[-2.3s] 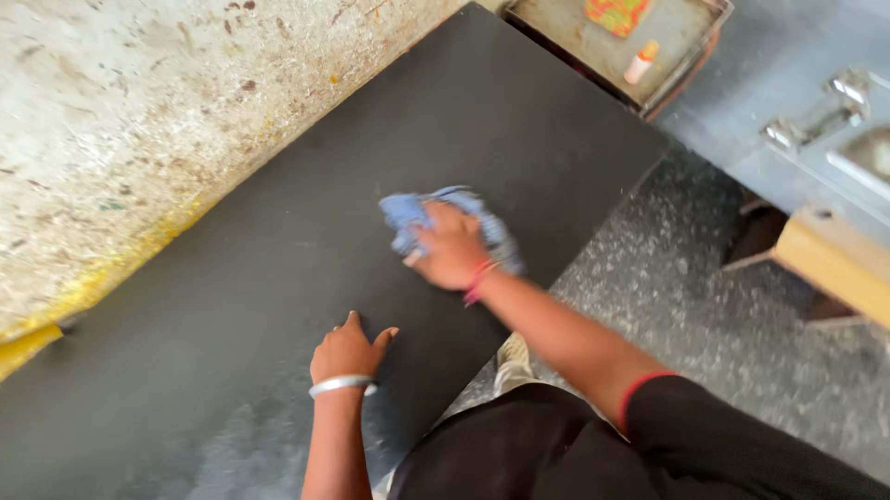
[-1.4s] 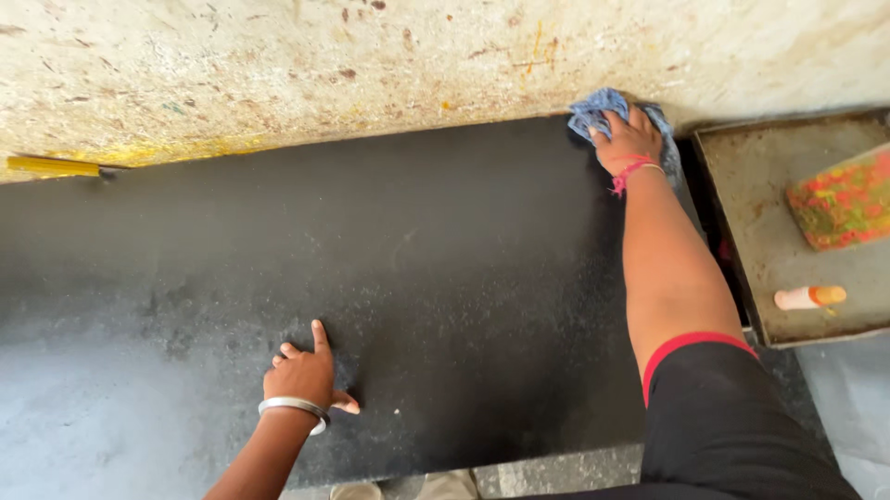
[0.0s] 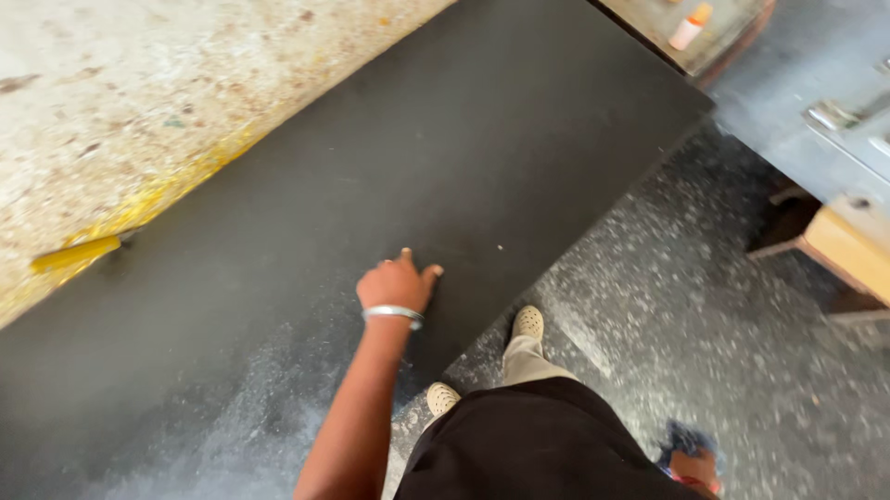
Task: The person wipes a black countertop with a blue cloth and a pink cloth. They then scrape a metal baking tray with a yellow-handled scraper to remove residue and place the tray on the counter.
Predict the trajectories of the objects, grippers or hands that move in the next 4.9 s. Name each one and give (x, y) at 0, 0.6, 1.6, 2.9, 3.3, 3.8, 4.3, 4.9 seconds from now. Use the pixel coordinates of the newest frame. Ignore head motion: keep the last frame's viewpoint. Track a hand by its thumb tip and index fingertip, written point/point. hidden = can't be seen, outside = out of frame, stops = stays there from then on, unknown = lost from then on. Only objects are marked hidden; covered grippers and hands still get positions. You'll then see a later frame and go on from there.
blue cloth: (686, 444) (749, 342) (826, 248) hidden hidden hidden hidden hidden
small bottle with orange cap: (690, 26) (690, 26) (690, 26) (690, 26) (668, 32) (718, 100) (638, 189) (598, 182)
left hand: (440, 269)/(402, 255) (402, 267)/(380, 256) (731, 197)/(716, 177) (688, 36)/(644, 43) (718, 83)/(683, 101) (726, 162)/(694, 176) (716, 268)/(677, 280) (752, 353)/(715, 355)
right hand: (654, 425)/(673, 425) (725, 339)/(753, 323) (783, 272)/(802, 248) unknown

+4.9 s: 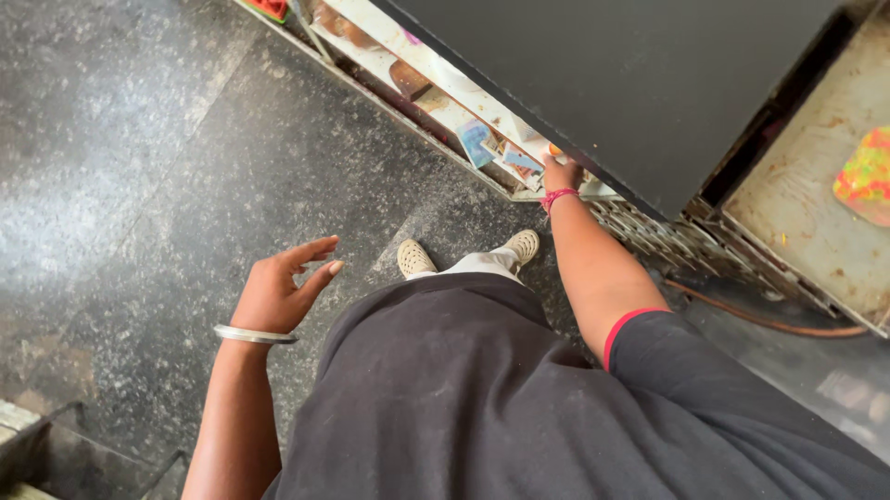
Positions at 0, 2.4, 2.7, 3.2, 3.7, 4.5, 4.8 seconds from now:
clear plastic jar of colorful candied fruit: (865, 176) outside outside outside stops
large square metal baking tray: (823, 181) (823, 181) (823, 181) (839, 194) outside outside outside
left hand: (341, 267)/(336, 238) (796, 229)/(795, 220) (760, 228)/(754, 220) (786, 249)/(777, 238) (743, 194)/(733, 196) (759, 253)/(755, 256) (779, 233)/(773, 233)
right hand: (540, 140)/(566, 134) outside (804, 278)/(759, 294) (770, 273)/(754, 269) (869, 316)/(862, 307) outside outside

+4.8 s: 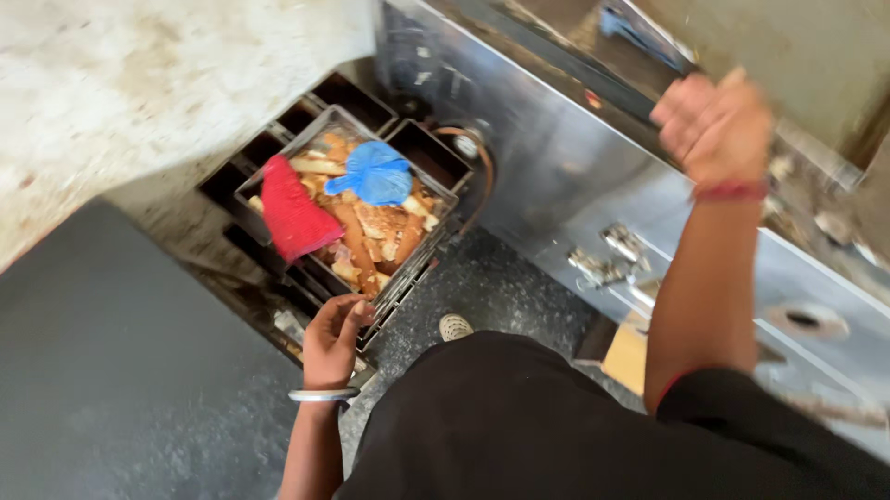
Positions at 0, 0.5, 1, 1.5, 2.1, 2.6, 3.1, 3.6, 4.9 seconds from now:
large square metal baking tray: (786, 62) (786, 62) (786, 62) (786, 62) (786, 62) (786, 62) (786, 62) (786, 62) (358, 225)
small metal tray of bread scraps and bags: (348, 206) (348, 203) (376, 193) (728, 132) outside outside outside hidden hidden
left hand: (361, 308)/(365, 300) (324, 370)/(323, 362) (316, 363)/(315, 356) (426, 314)/(429, 305) (432, 317)/(433, 311) (514, 284)/(511, 280) (538, 288)/(532, 285) (428, 381)/(442, 377) (334, 472)/(355, 454)
right hand: (720, 93)/(689, 96) (404, 229)/(403, 239) (453, 229)/(443, 231) (759, 229)/(729, 204) outside outside (772, 145)/(668, 165) (735, 84)/(643, 112) (481, 320)/(453, 316)

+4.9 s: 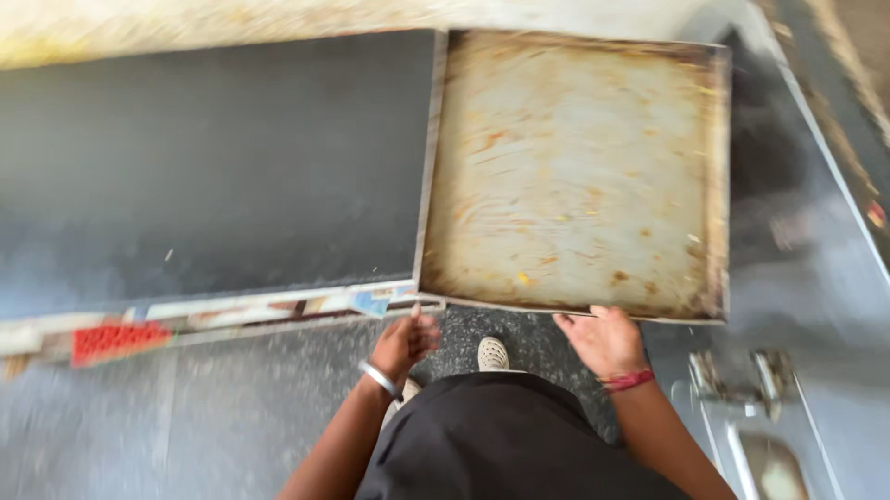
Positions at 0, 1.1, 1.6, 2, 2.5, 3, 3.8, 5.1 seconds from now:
large square metal baking tray: (577, 174) (338, 136) stops
yellow-handled scraper knife: hidden hidden hidden outside outside outside outside (141, 294)
left hand: (412, 318)/(430, 323) (280, 465)/(300, 453) (181, 439)/(203, 427) (59, 465)/(86, 452) outside outside outside (57, 314)/(35, 292)
right hand: (612, 307)/(590, 288) (330, 273)/(338, 298) (250, 300)/(244, 310) (7, 289)/outside outside outside outside (123, 369)/(125, 367)

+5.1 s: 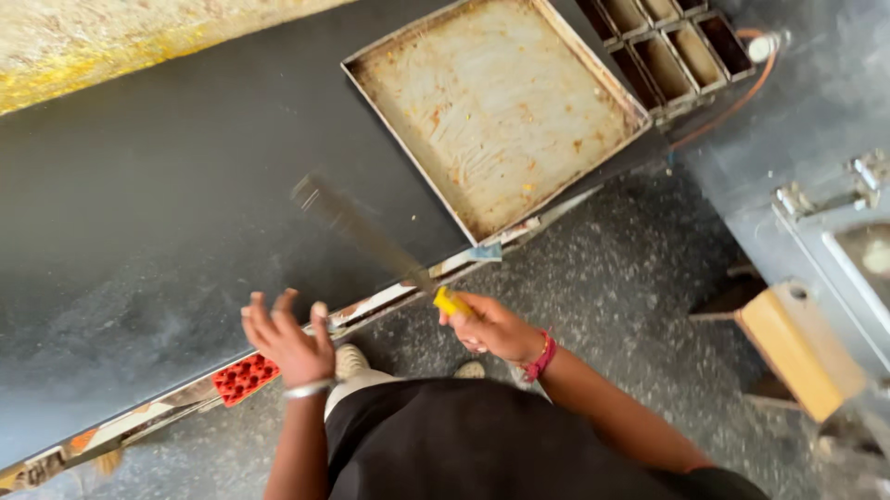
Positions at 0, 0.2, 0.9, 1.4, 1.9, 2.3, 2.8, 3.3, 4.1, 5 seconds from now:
large square metal baking tray: (496, 111) (496, 111) (496, 99) (501, 90) (501, 97) (497, 103) (498, 97) (497, 95) (499, 96) (492, 86)
yellow-handled scraper knife: (396, 260) (477, 196) (558, 91) (544, 47) (558, 49) (551, 24) (497, 95) (487, 72) (525, 73) (496, 127)
left hand: (316, 309)/(284, 294) (360, 308)/(332, 288) (426, 168)/(385, 146) (410, 170)/(384, 147) (410, 172)/(384, 143) (413, 168)/(385, 142) (414, 166)/(386, 142) (412, 168)/(383, 144) (405, 186)/(381, 167) (403, 182)/(387, 168)
right hand: (459, 315)/(443, 319) (504, 250)/(491, 254) (575, 125)/(579, 101) (561, 90)/(561, 48) (566, 93)/(568, 52) (555, 50)/(553, 25) (523, 80)/(507, 72) (501, 74)/(478, 61) (534, 68)/(522, 58) (502, 123)/(476, 129)

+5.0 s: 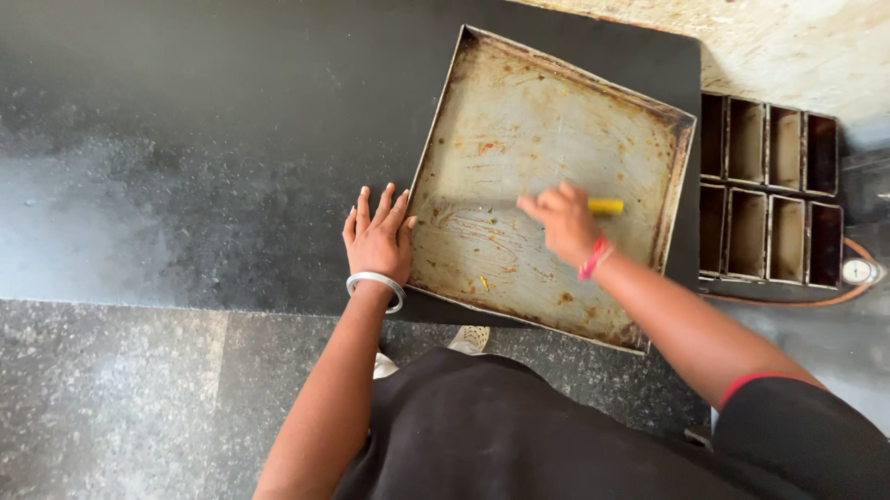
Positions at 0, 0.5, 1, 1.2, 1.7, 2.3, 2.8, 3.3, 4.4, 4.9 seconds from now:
large square metal baking tray: (549, 187) (546, 189) (550, 189) (548, 187) (548, 189) (551, 188) (551, 188) (551, 191) (534, 200) (533, 198)
yellow-handled scraper knife: (542, 206) (517, 218) (560, 207) (548, 222) (577, 222) (547, 200) (495, 246) (548, 174) (605, 208) (593, 173)
left hand: (410, 218)/(405, 192) (412, 217)/(404, 188) (413, 216)/(405, 187) (411, 216)/(404, 187) (414, 219)/(405, 190) (415, 218)/(405, 190) (412, 216)/(405, 191) (400, 211)/(401, 196) (412, 58)/(357, 20) (439, 290)/(407, 241)
right hand: (547, 211)/(519, 201) (548, 213)/(531, 204) (570, 221)/(560, 216) (560, 230)/(552, 226) (579, 223)/(568, 204) (554, 217)/(555, 221) (516, 241)/(512, 237) (554, 184)/(544, 181) (599, 230)/(602, 204) (602, 183)/(592, 163)

